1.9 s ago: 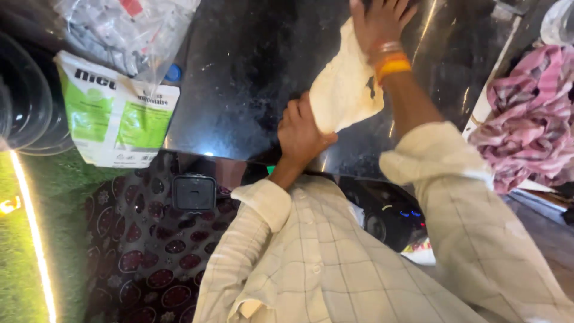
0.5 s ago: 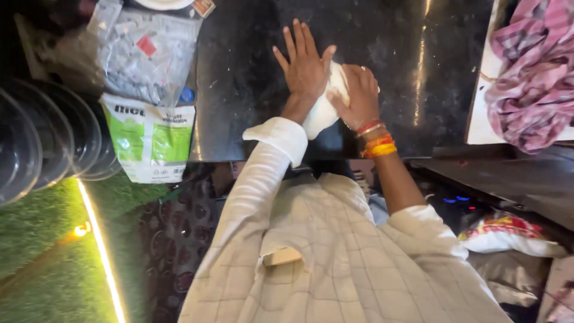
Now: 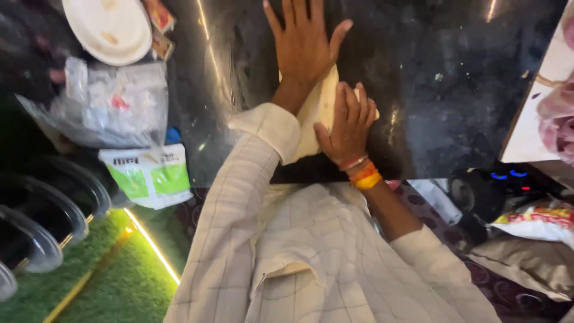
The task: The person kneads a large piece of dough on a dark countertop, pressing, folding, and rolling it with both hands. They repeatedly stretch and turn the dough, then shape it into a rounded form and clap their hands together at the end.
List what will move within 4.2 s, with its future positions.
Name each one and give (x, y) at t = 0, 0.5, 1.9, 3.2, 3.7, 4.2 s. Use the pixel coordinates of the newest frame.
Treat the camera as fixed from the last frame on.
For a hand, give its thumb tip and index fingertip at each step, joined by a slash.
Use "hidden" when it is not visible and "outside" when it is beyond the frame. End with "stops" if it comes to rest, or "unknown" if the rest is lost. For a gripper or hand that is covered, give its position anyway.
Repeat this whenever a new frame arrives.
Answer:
pale dough: (318, 108) (312, 123) (324, 110) (339, 94) (334, 85) (364, 56)
left hand: (346, 21)/outside (350, 53)/(325, 27) unknown
right hand: (315, 125)/(342, 89) (319, 128)/(341, 95) (341, 117)/(359, 90) (353, 106)/(373, 82) (349, 101)/(372, 81) (369, 91)/(393, 71)

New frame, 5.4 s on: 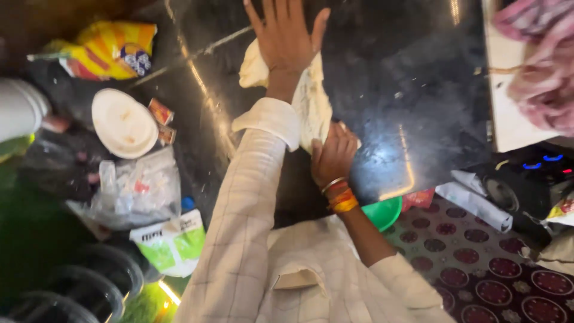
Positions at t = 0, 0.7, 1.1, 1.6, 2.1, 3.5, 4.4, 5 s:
pale dough: (300, 85) (303, 174) (303, 175) (292, 153) hidden (279, 94) (291, 175) (285, 151)
left hand: (327, 11)/outside (324, 195)/(309, 174) (344, 163)/(327, 140) (341, 105)/(315, 78) unknown
right hand: (317, 138)/(334, 122) (340, 161)/(333, 146) (354, 147)/(348, 144) (341, 130)/(349, 117) (366, 122)/(376, 108) (304, 60)/(323, 38) (318, 142)/(323, 119) (285, 116)/(299, 92)

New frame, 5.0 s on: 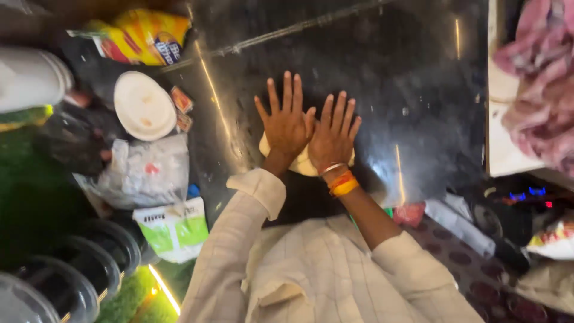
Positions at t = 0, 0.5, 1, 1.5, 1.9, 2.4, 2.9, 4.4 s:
pale dough: (307, 154) (309, 105) (309, 178) (306, 133) (306, 101) (325, 162) (326, 203) (328, 177)
left hand: (315, 107)/(297, 76) (327, 47)/(293, 16) (309, 188)/(300, 174) (307, 116)/(284, 90) (306, 28)/(269, 4) (341, 168)/(318, 138) (315, 207)/(289, 186) (341, 158)/(315, 129)
right hand: (312, 119)/(329, 97) (322, 71)/(340, 36) (326, 163)/(322, 151) (305, 123)/(314, 99) (311, 46)/(334, 11) (331, 167)/(331, 142) (347, 184)/(358, 163) (324, 164)/(319, 140)

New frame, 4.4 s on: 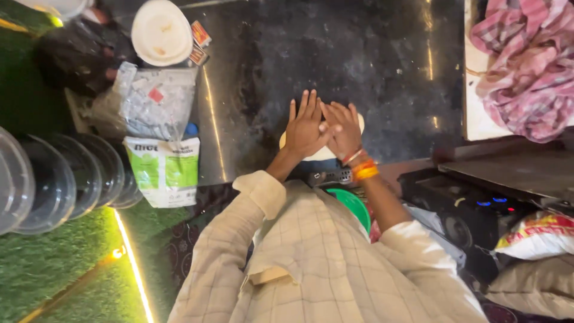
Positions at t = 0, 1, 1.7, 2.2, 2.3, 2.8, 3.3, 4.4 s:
pale dough: (321, 137) (329, 113) (315, 104) (318, 68) (321, 57) (322, 122) (335, 154) (330, 82)
left hand: (336, 121)/(317, 93) (307, 103)/(294, 75) (326, 133)/(309, 90) (342, 33)/outside (346, 22)/outside (341, 140)/(325, 91) (347, 183)/(326, 144) (347, 3)/outside
right hand: (321, 121)/(322, 98) (379, 86)/(392, 69) (308, 118)/(313, 96) (324, 25)/(335, 3) (328, 18)/outside (324, 117)/(330, 91) (355, 146)/(357, 121) (364, 18)/(361, 12)

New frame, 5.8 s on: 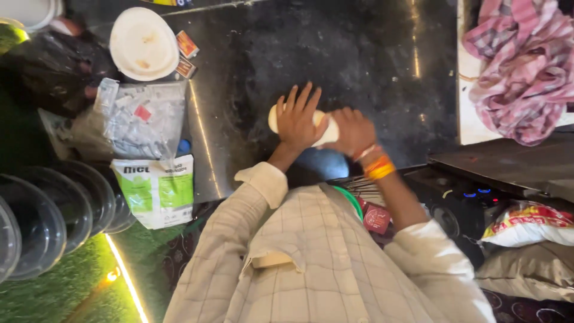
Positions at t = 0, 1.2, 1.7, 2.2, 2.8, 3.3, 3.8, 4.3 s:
pale dough: (307, 124) (325, 129) (328, 135) (335, 133) (362, 111) (364, 71) (367, 41) (367, 41)
yellow oil pouch: (168, 2) (168, 2) (168, 2) (168, 2) (168, 2) (168, 2) outside outside
left hand: (329, 116)/(319, 89) (313, 121)/(303, 124) (323, 114)/(308, 121) (300, 121)/(295, 118) (296, 112)/(299, 96) (217, 90)/(219, 88) outside outside
right hand: (319, 145)/(334, 112) (332, 135)/(334, 116) (338, 150)/(335, 125) (350, 132)/(354, 101) (367, 107)/(349, 98) (362, 90)/(372, 61) (255, 43)/(252, 20) outside

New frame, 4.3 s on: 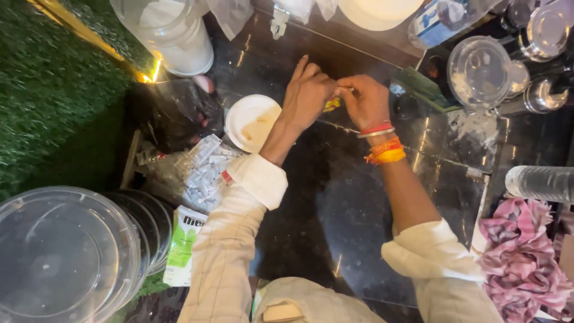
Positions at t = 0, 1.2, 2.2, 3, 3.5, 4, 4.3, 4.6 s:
yellow oil pouch: (331, 101) (355, 116) (357, 116) (341, 87) (336, 101) (331, 114) hidden hidden
left hand: (332, 91)/(330, 92) (367, 122)/(375, 116) (373, 123)/(374, 118) (343, 77)/(336, 60) unknown
right hand: (341, 89)/(343, 81) (385, 141)/(375, 138) (380, 140)/(365, 135) (398, 128)/(389, 124) (440, 216)/(431, 209) (352, 261)/(372, 233) (327, 231)/(350, 197) (323, 255)/(347, 226)

